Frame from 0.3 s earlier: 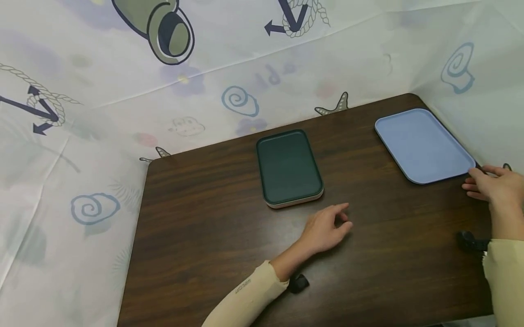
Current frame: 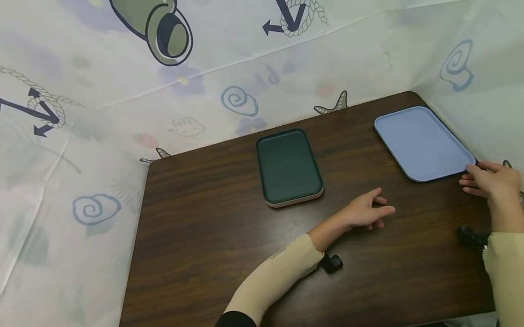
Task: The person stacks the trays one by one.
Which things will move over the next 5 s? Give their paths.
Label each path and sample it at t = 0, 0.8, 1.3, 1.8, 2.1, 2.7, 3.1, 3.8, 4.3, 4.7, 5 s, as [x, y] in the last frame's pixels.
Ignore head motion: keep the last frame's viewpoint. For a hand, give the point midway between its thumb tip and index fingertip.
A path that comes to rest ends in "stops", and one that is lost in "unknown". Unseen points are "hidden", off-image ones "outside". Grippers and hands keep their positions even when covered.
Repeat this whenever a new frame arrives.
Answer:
light blue tray: [424, 144] [423, 142] [422, 143] [418, 152] [417, 154] [413, 150] [402, 142] [353, 137] [309, 147] [292, 152] [288, 156]
left hand: [380, 197] [398, 176] [396, 177] [387, 178] [384, 182] [376, 181] [365, 176] [321, 180] [282, 188] [266, 191] [261, 193]
right hand: [469, 163] [462, 163] [456, 169] [446, 180] [445, 185] [441, 184] [432, 177] [389, 169] [342, 175] [323, 178] [316, 181]

